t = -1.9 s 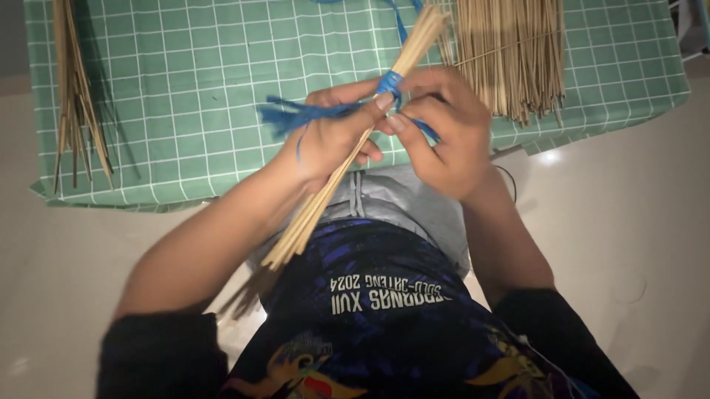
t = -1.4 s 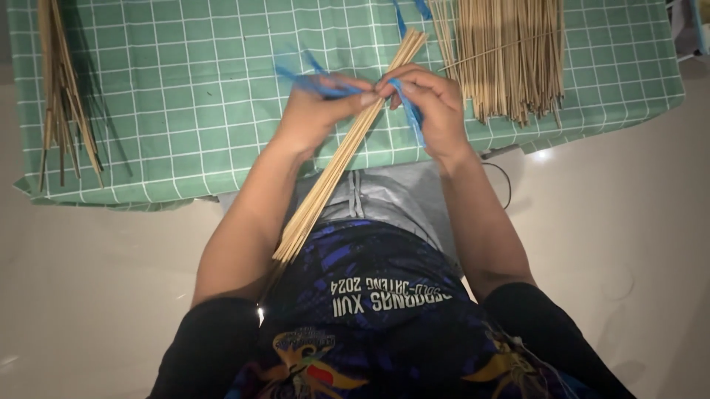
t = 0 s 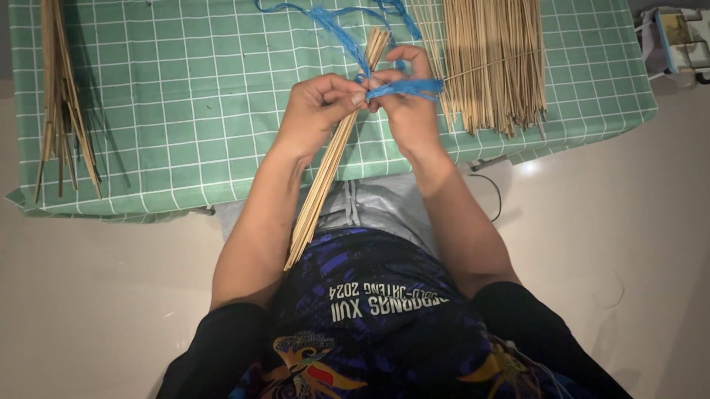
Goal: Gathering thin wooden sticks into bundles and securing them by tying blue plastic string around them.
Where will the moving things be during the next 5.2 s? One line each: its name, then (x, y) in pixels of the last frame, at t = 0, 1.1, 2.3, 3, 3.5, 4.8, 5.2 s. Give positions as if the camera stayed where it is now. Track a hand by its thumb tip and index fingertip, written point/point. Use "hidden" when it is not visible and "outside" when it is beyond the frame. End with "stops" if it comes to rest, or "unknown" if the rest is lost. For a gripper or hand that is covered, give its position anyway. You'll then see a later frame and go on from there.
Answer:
bundle of thin wooden sticks: (333, 157) (331, 153) (329, 145) (339, 148) (343, 148) (333, 142) (294, 142)
blue plastic string: (368, 86) (357, 77) (349, 79) (361, 82) (366, 84) (381, 57) (355, 13)
left hand: (360, 101)/(361, 94) (346, 82)/(350, 70) (341, 79)/(351, 91) (355, 86)/(364, 98) (349, 77)/(356, 81) (313, 206)/(329, 175) (297, 179)/(314, 159)
right hand: (370, 87)/(391, 58) (359, 90)/(350, 61) (354, 112)/(358, 65) (362, 99)/(367, 88) (381, 100)/(383, 91) (430, 73)/(427, 55) (339, 110)/(342, 67)

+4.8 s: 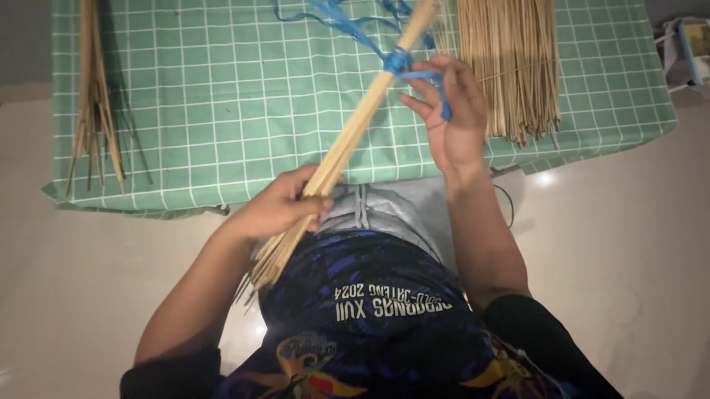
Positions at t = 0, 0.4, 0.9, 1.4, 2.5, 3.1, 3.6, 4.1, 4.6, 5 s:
bundle of thin wooden sticks: (346, 144) (297, 145) (340, 40) outside outside (317, 34) (319, 33) outside (188, 58) (188, 58)
blue plastic string: (397, 62) (367, 20) outside outside outside outside outside outside outside hidden
left hand: (325, 207)/(341, 177) (310, 179)/(328, 161) (323, 157)/(340, 128) (234, 28)/(324, 58) outside/(365, 27) (323, 67)/(321, 89) (312, 108)/(310, 95) (220, 2)/outside (272, 45)/(250, 1) (347, 139)/(329, 111)
right hand: (445, 79)/(443, 61) (354, 114)/(358, 71) outside outside unknown

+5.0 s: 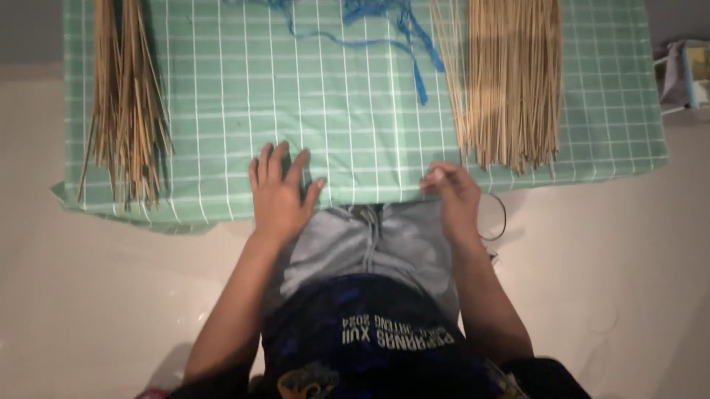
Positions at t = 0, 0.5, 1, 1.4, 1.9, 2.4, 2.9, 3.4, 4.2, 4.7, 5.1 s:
right hand: (437, 169)/(434, 163) (483, 193)/(475, 187) (465, 190)/(462, 185) (462, 190)/(462, 184) (462, 189)/(463, 184) (509, 127)/(521, 127) (474, 137)/(502, 124) (477, 129)/(506, 113) stops

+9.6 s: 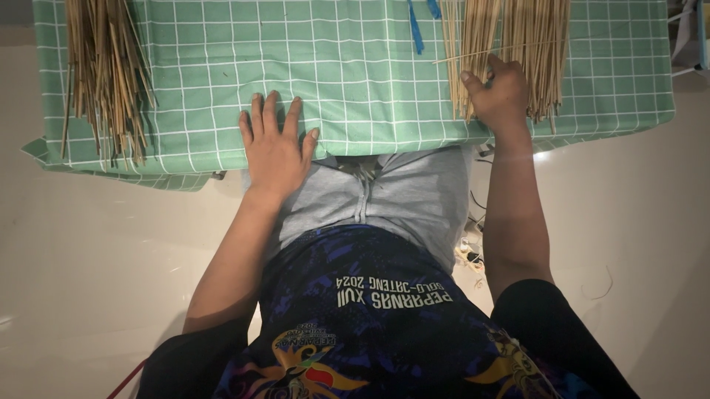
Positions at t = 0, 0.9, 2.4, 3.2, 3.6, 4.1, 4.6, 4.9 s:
handful of loose wooden sticks: (479, 33) (480, 27) (478, 18) (473, 19) (472, 21) (468, 22) stops
right hand: (467, 76)/(490, 59) (467, 76)/(490, 59) (467, 80)/(482, 58) (463, 79)/(479, 57) (464, 79)/(478, 57) (462, 80)/(478, 56) (461, 76)/(473, 60) (460, 77)/(477, 51)

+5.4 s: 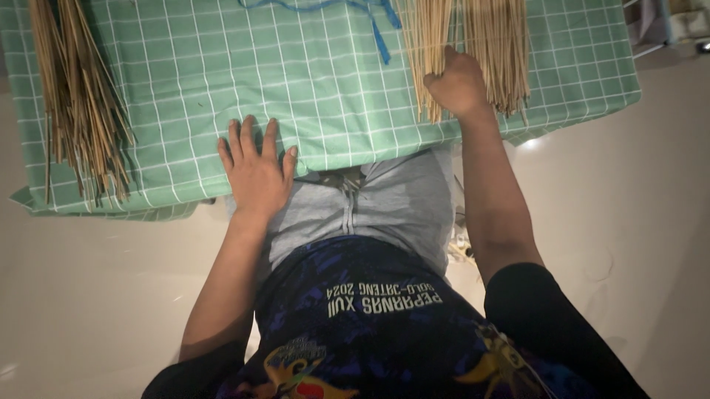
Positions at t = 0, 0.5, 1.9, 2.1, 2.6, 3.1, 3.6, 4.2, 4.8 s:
handful of loose wooden sticks: (430, 33) (434, 38) (460, 23) (451, 24) (432, 9) outside (327, 5) outside (291, 10)
left hand: (294, 149)/(271, 121) (296, 149)/(273, 120) (294, 150)/(271, 121) (293, 148)/(270, 120) (306, 127)/(284, 87) outside (350, 43)/(347, 40) (331, 57)/(307, 16) (325, 46)/(331, 43)
right hand: (433, 79)/(450, 51) (437, 79)/(449, 52) (464, 43)/(447, 40) (437, 51)/(440, 48) (420, 32)/(416, 16) (332, 77)/(327, 48) (299, 95)/(294, 65) (291, 108)/(279, 69) (312, 108)/(306, 59)

